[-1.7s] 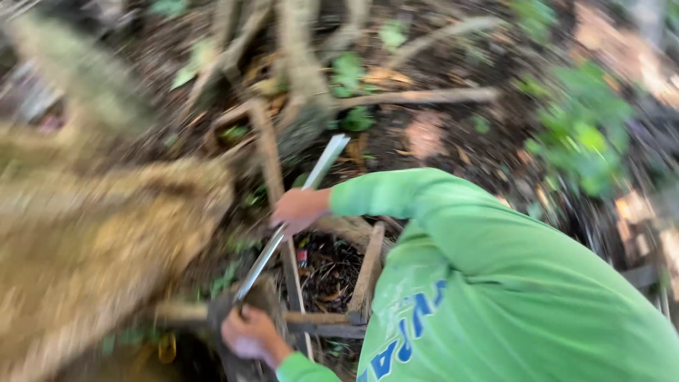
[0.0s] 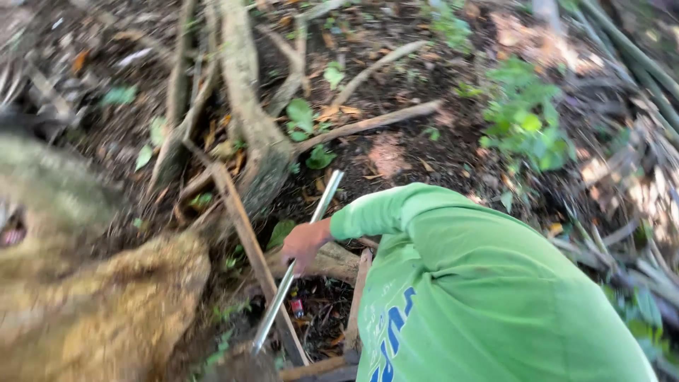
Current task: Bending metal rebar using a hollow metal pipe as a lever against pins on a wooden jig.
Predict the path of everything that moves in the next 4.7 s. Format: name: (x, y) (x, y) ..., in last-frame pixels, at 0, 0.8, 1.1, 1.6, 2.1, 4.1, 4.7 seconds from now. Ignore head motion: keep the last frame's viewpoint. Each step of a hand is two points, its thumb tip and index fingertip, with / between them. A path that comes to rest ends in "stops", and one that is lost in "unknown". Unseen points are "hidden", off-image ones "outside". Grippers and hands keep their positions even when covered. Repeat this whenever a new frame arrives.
shiny hollow metal pipe: (297, 262) (289, 264) (292, 266) (279, 250) (250, 275) (218, 269) (219, 257)
short piece of rebar: hidden hidden hidden hidden (259, 361) outside (242, 368)
right hand: (299, 276)/(296, 269) (284, 279)/(285, 271) (286, 280)/(287, 270) (279, 261)/(277, 251) (258, 257)/(257, 245) (230, 275)/(218, 264) (236, 270)/(221, 266)

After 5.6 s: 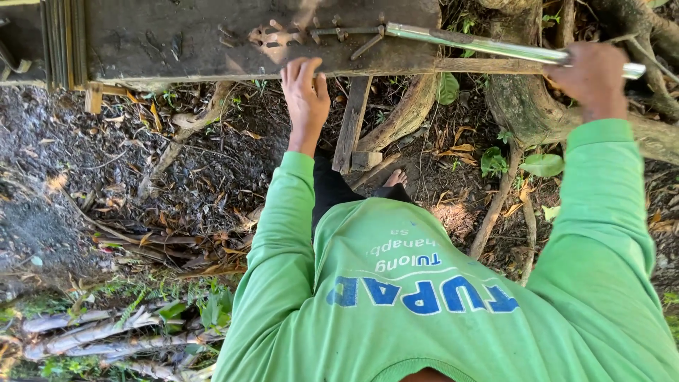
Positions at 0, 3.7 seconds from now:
shiny hollow metal pipe: (515, 50) (528, 37)
short piece of rebar: (355, 30) outside
left hand: (318, 70)/(316, 60) outside
right hand: (546, 69)/(565, 74) (621, 50)/(631, 46)

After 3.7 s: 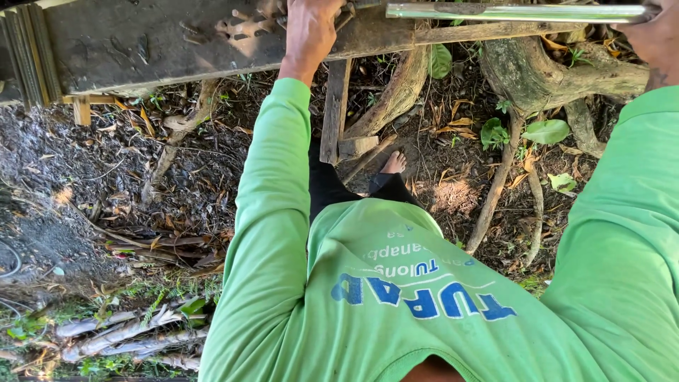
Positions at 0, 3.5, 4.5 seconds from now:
shiny hollow metal pipe: (525, 13) (493, 2) (492, 22)
short piece of rebar: (361, 4) hidden (380, 7)
left hand: (328, 0)/outside (364, 14)/(365, 18) (372, 15)/(373, 14)
right hand: (633, 19)/(645, 12) (517, 5)/outside (591, 40)/(590, 48)

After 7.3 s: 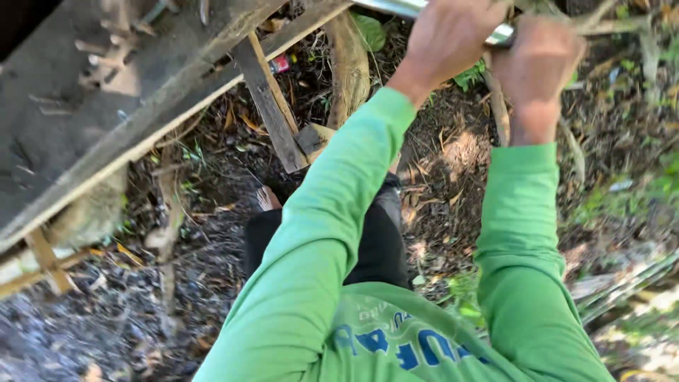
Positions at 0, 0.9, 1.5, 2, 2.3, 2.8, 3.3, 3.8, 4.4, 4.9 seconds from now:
shiny hollow metal pipe: (435, 13) (380, 60) (364, 66) (369, 79) (377, 68) (381, 60) (416, 48) (413, 51) (401, 42) (459, 35)
short piece of rebar: hidden (167, 31) (167, 31) (167, 31) (167, 31) (167, 31) (167, 31) (167, 31) (167, 31) outside
right hand: (506, 43)/(514, 40) (450, 145)/(454, 144) (449, 153)/(459, 155) (446, 163)/(457, 163) (448, 161)/(460, 162) (456, 159)/(458, 162) (423, 192)/(433, 199) (423, 203)/(429, 208) (446, 178)/(449, 180) (470, 165)/(480, 172)

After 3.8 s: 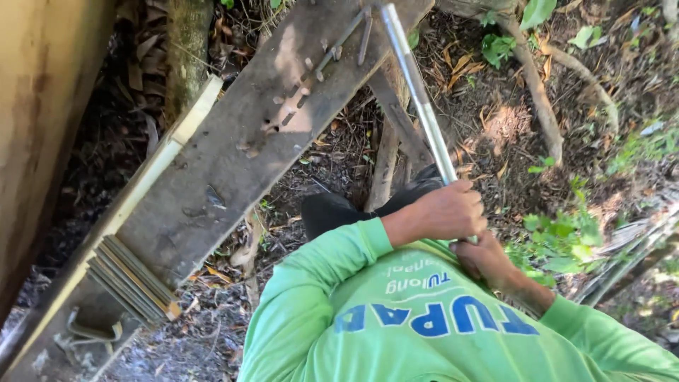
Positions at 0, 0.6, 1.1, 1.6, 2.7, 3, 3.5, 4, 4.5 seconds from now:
shiny hollow metal pipe: (428, 119) (416, 113) (468, 94) (486, 49) (455, 72) (448, 88) (332, 187) (285, 193) (285, 177)
short piece of rebar: (342, 39) (342, 39) (317, 59) (301, 73) (304, 105) (308, 106) (302, 109) (297, 112) (292, 114)
left hand: (477, 228)/(466, 226) (487, 194)/(480, 195) (317, 13)/(313, 3) (278, 70)/(275, 73) (293, 116)/(284, 122) (316, 139)/(290, 142) (323, 176)/(312, 164) (333, 231)/(311, 229) (326, 218)/(301, 216)
right hand: (455, 246)/(462, 250) (474, 221)/(478, 222) (496, 204)/(508, 211) (507, 171)/(518, 175) (505, 178)/(518, 181) (501, 182)/(514, 185) (403, 137)/(403, 138) (326, 84)/(332, 76) (323, 79)/(333, 67)

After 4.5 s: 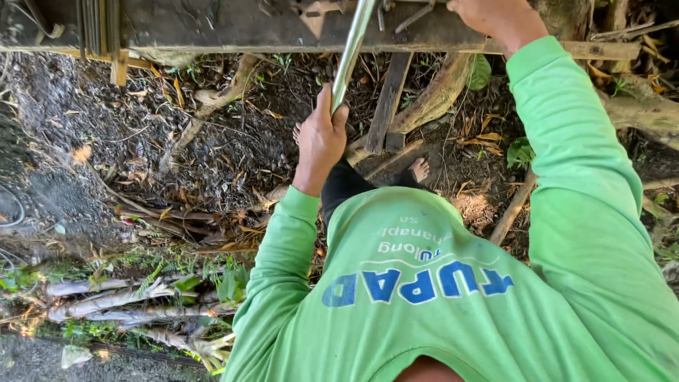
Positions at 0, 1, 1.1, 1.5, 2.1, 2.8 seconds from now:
shiny hollow metal pipe: (354, 42) (545, 96) (541, 97) (554, 90) (580, 37) (573, 44)
short piece of rebar: (408, 2) outside outside outside outside outside
right hand: (445, 12)/(461, 12) (560, 139)/(556, 142) (569, 143)/(570, 154) (576, 121)/(596, 136) (608, 72)/(644, 66) (599, 72)/(634, 69)

